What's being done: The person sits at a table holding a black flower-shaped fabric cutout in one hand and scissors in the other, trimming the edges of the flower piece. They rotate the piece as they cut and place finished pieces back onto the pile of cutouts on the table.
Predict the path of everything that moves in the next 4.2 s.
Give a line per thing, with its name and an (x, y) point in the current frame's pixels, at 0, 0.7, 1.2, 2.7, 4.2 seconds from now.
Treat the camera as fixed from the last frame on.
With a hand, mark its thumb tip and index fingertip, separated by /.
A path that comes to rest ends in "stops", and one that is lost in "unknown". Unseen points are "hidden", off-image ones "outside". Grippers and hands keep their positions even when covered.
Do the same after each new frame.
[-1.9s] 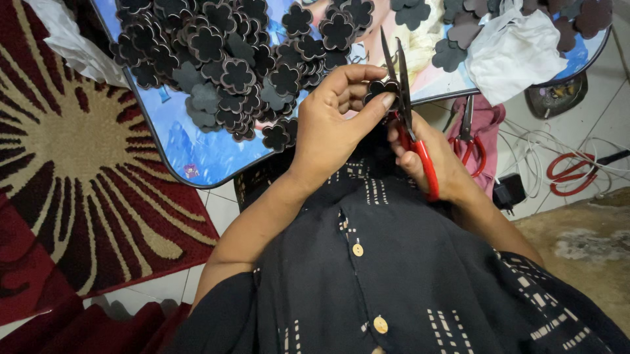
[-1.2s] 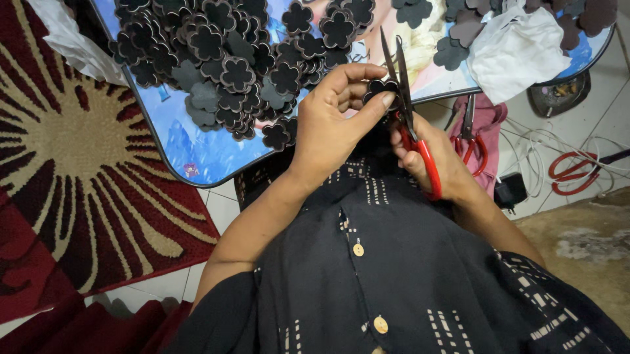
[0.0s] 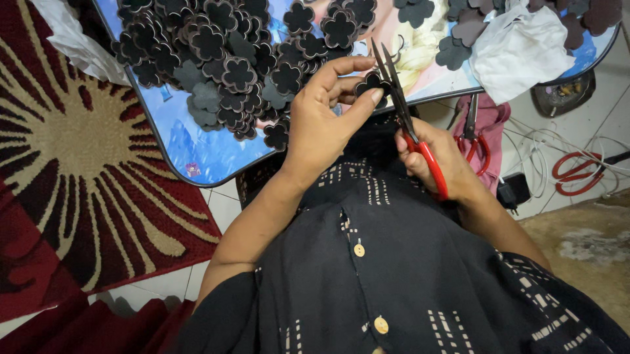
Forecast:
left hand: (379, 96)/(371, 63) (369, 89)/(357, 53) (379, 98)/(368, 61) (374, 95)/(367, 72) (380, 97)/(378, 75)
right hand: (408, 159)/(403, 151) (404, 161)/(404, 153) (404, 161)/(392, 139) (411, 158)/(401, 145) (406, 156)/(394, 136)

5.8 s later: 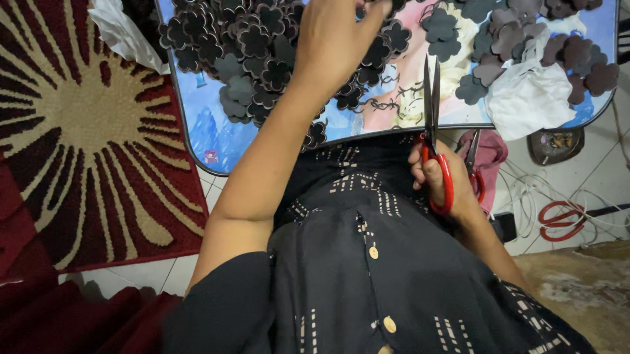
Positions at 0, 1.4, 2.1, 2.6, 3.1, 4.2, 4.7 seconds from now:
red-handled scissors: (432, 138) (413, 142) (413, 145) (413, 145) (409, 149) (407, 152) (410, 144)
left hand: (381, 25)/(367, 8) (391, 112)/(393, 97) (391, 115)/(392, 99) (390, 114)/(392, 98) (386, 112)/(385, 101) (380, 107)/(375, 96) (396, 121)/(394, 110)
right hand: (429, 162)/(413, 160) (406, 179)/(391, 153) (410, 178)/(396, 159) (408, 177)/(401, 165) (406, 180)/(405, 172) (400, 181)/(405, 175) (409, 177)/(388, 155)

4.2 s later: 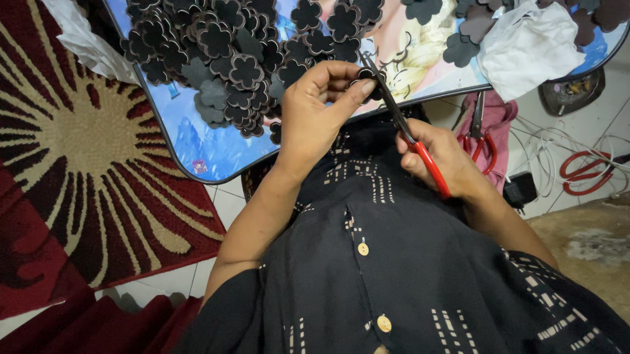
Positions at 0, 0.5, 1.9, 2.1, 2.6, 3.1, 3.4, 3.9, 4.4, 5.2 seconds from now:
black flower-shaped fabric cutout: (366, 84) (386, 93) (383, 93) (381, 94) (379, 94) (374, 92) (370, 91) (366, 89) (363, 86) (367, 82)
left hand: (367, 86)/(361, 74) (387, 98)/(383, 86) (386, 97)/(382, 89) (386, 99)/(381, 93) (385, 99)/(381, 92) (380, 96)/(376, 85) (374, 93)/(372, 80) (368, 89)/(366, 78) (363, 83)/(357, 73) (370, 91)/(362, 67)
right hand: (399, 161)/(407, 152) (407, 156)/(385, 134) (407, 159)/(390, 136) (407, 159)/(393, 138) (407, 158)/(397, 142) (407, 159)/(400, 147) (407, 160)/(404, 150) (404, 163)/(408, 153) (403, 165)/(410, 155) (400, 159)/(392, 141)

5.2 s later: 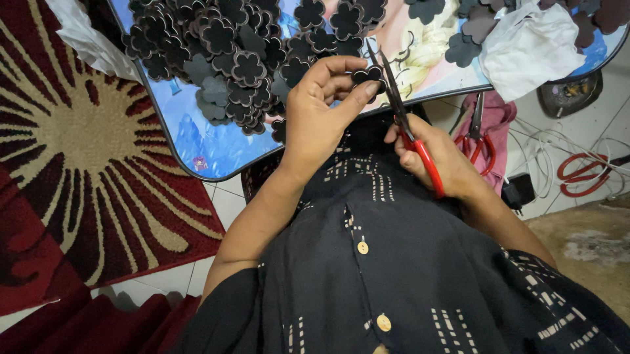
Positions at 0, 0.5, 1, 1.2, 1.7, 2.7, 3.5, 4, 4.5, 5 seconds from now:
red-handled scissors: (405, 124) (414, 115) (400, 122) (403, 119) (435, 103) (406, 121) (408, 121) (407, 121) (407, 122) (417, 115)
black flower-shaped fabric cutout: (368, 82) (361, 76) (371, 84) (372, 85) (378, 90) (383, 93) (385, 95) (386, 96) (383, 95) (370, 88)
left hand: (371, 90)/(363, 66) (363, 80)/(355, 62) (370, 86)/(370, 65) (374, 88)/(375, 67) (382, 97)/(376, 69) (383, 97)/(382, 77) (386, 100)/(385, 83) (386, 100)/(385, 83) (384, 100)/(384, 83) (372, 91)/(379, 74)
right hand: (400, 159)/(392, 140) (411, 147)/(391, 131) (396, 155)/(387, 138) (397, 152)/(390, 139) (421, 137)/(403, 113) (405, 159)/(390, 136) (406, 159)/(392, 137) (405, 158)/(392, 139) (405, 158)/(398, 142) (411, 151)/(408, 143)

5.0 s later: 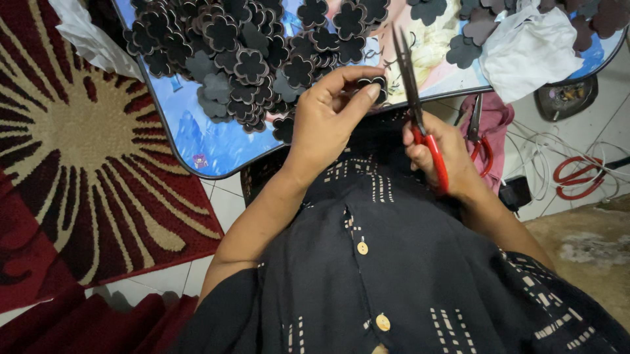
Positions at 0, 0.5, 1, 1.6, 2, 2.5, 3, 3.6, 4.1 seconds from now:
red-handled scissors: (417, 116) (404, 121) (404, 123) (404, 123) (403, 124) (403, 125) (404, 120) stops
black flower-shaped fabric cutout: (371, 88) (367, 78) (374, 80) (374, 82) (373, 82) (372, 82) (382, 87) (387, 95) (390, 95)
left hand: (373, 91)/(380, 75) (373, 88)/(365, 59) (376, 90)/(369, 67) (376, 92)/(369, 70) (375, 92)/(367, 71) (371, 88)/(363, 70) (383, 97)/(379, 79) (389, 101)/(385, 90) (391, 102)/(389, 95)
right hand: (411, 151)/(408, 143) (401, 157)/(395, 142) (403, 158)/(392, 140) (402, 158)/(398, 146) (400, 159)/(402, 149) (398, 161)/(402, 149) (407, 158)/(381, 135) (407, 157)/(387, 136) (406, 159)/(384, 124)

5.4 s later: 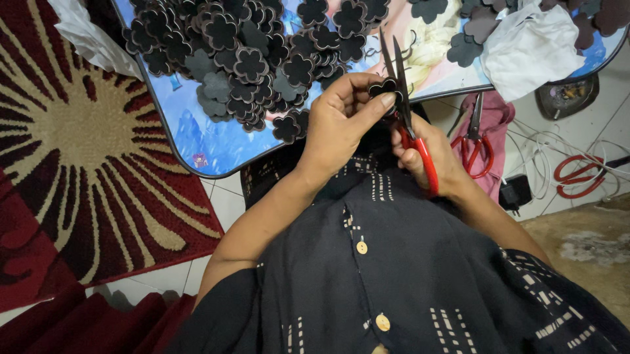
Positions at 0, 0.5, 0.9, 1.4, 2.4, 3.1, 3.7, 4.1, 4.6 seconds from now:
black flower-shaped fabric cutout: (385, 93) (379, 92) (373, 90) (368, 90) (368, 87) (365, 86) (362, 85) (366, 86) (377, 97)
left hand: (386, 100)/(384, 85) (380, 98)/(379, 83) (374, 95)/(375, 79) (370, 93)/(371, 80) (372, 92)/(367, 78) (368, 90)/(364, 76) (363, 86)/(356, 66) (367, 88)/(363, 67) (378, 98)/(375, 80)
right hand: (406, 156)/(396, 140) (407, 156)/(400, 145) (406, 156)/(403, 149) (409, 158)/(409, 152) (406, 158)/(404, 149) (406, 157)/(408, 152) (402, 159)/(410, 150) (408, 158)/(394, 139) (407, 162)/(393, 141)

